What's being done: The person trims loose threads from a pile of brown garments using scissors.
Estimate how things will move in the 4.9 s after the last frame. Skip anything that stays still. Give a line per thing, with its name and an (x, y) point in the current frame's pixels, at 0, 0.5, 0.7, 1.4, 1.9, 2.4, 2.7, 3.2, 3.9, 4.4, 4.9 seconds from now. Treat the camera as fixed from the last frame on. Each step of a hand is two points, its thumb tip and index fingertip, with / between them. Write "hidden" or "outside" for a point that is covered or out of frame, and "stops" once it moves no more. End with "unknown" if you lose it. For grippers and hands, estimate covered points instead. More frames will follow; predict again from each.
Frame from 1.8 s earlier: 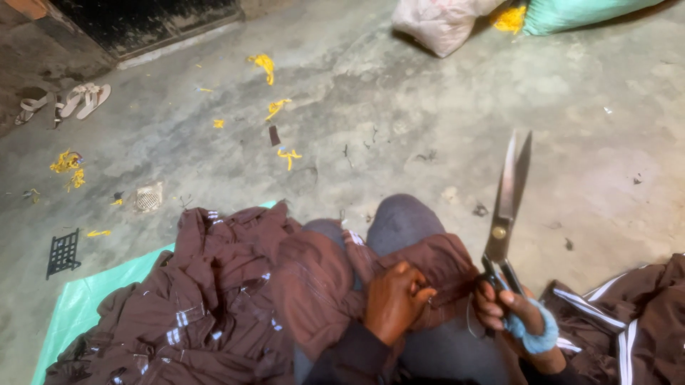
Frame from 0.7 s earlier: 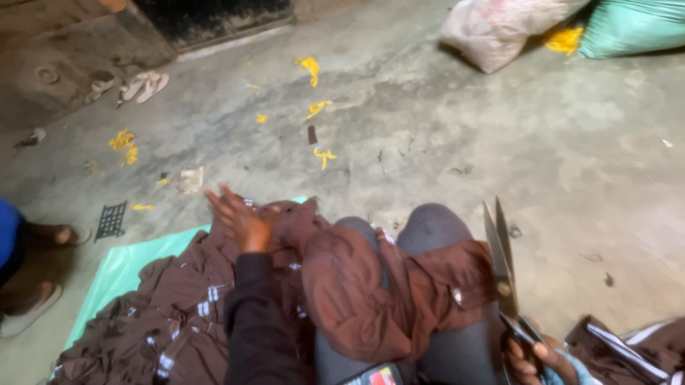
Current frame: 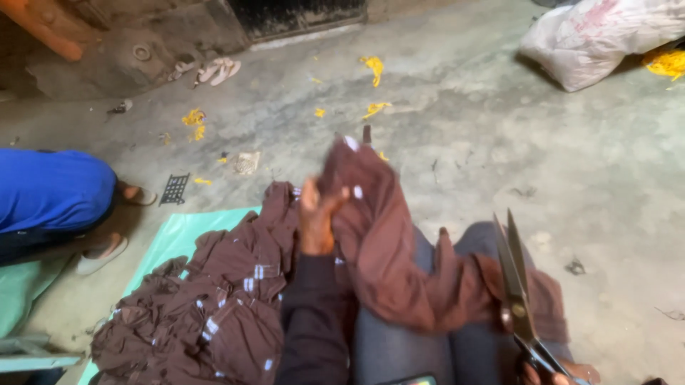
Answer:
large metal tailor's scissors: (518, 313) (591, 305) (564, 301) (529, 317) (470, 269) (591, 77) (540, 178) (517, 272) (403, 257) (416, 283) (461, 321)
brown shorts with white stripes: (401, 262) (456, 268) (444, 278) (442, 281) (449, 255) (439, 193) (431, 238) (396, 267) (382, 264) (390, 262) (390, 269)
left hand: (348, 198)/(333, 178) (415, 323)/(432, 313) (385, 340)/(393, 326) (378, 343)/(391, 314) (443, 263)/(439, 244) (415, 129)/(421, 128) (374, 175)/(379, 164) (315, 275)/(302, 258) (341, 330)/(342, 322) (341, 328)/(343, 318) (346, 326)/(342, 313)
right hand: (566, 378)/(541, 380) (613, 384)/(580, 381) (586, 374)/(556, 370) outside/(512, 353) (452, 335)/(460, 299) (587, 130)/(580, 118) (527, 245)/(531, 228) (485, 370)/(482, 315) (418, 296)/(415, 304) (427, 349)/(424, 321) outside/(478, 344)

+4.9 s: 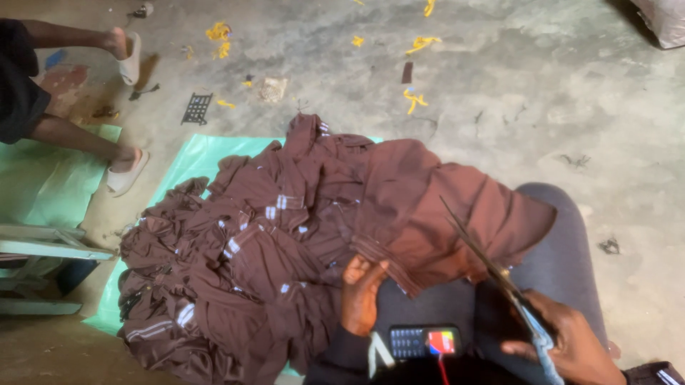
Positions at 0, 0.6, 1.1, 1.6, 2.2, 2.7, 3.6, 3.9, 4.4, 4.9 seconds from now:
large metal tailor's scissors: (500, 278) (508, 283) (487, 314) (484, 306) (476, 304) (488, 308) (485, 304) (483, 307) (482, 307) (478, 306)
brown shorts with white stripes: (439, 217) (447, 219) (451, 217) stops
left hand: (383, 264)/(380, 253) (403, 280)/(391, 246) (404, 274)/(400, 254) (405, 273)/(398, 248) (403, 273)/(398, 249) (409, 272)/(403, 249) (412, 275)/(407, 254) (412, 277)/(405, 256) stops
right hand: (500, 343)/(514, 301) (507, 350)/(516, 307) (505, 363)/(526, 323) (511, 357)/(530, 322) (492, 357)/(518, 324) (499, 364)/(528, 332) (495, 357)/(524, 323) (499, 358)/(526, 327) (492, 356)/(520, 325) (495, 358)/(517, 323)

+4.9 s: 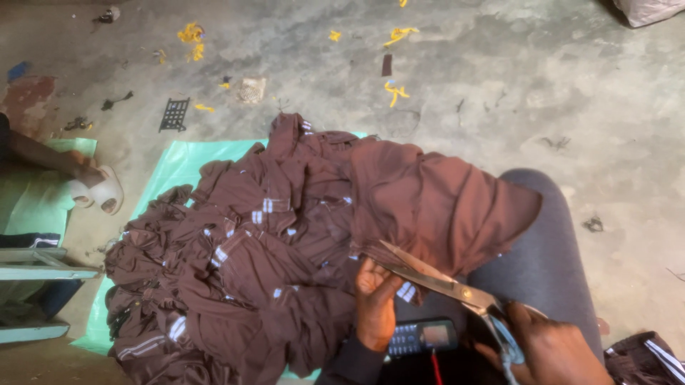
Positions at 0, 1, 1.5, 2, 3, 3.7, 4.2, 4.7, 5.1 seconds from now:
large metal tailor's scissors: (467, 294) (469, 294) (473, 293) (472, 291) (470, 292) (493, 273) (482, 291) (479, 290) (475, 291)
left hand: (402, 275)/(391, 250) (403, 274)/(392, 249) (404, 274)/(396, 254) (405, 272)/(397, 254) (411, 281)/(403, 262) (395, 267)/(394, 256) (409, 276)/(413, 264) stops
right hand: (487, 344)/(505, 308) (487, 343)/(511, 312) (496, 347)/(515, 323) (509, 344)/(519, 316) (493, 354)/(519, 312) (508, 345)/(532, 307) (525, 356)/(535, 306) (508, 357)/(534, 306) (501, 360)/(532, 312)

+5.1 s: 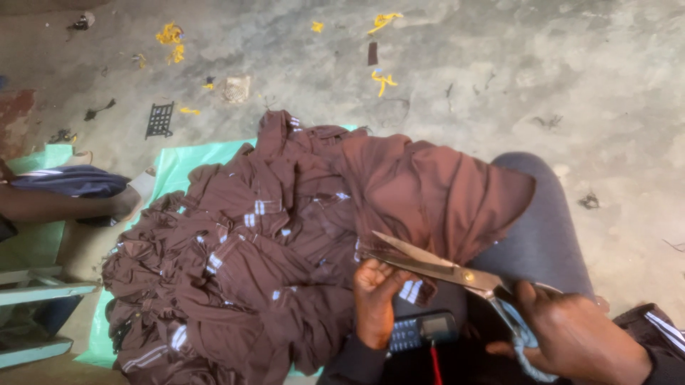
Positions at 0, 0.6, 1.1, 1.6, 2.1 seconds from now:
large metal tailor's scissors: (469, 278) (468, 278) (498, 263) (518, 272) (491, 273)
brown shorts with white stripes: (430, 202) (429, 203) (433, 207) (433, 208) (417, 169)
left hand: (405, 270)/(406, 258) (408, 270)/(409, 260) (406, 268)/(403, 263) (354, 249)/(348, 249) (344, 144)/(346, 125)
right hand: (498, 344)/(526, 294) (506, 332)/(524, 295) (506, 328)/(518, 296) (536, 332)/(553, 306) (544, 337)/(548, 296)

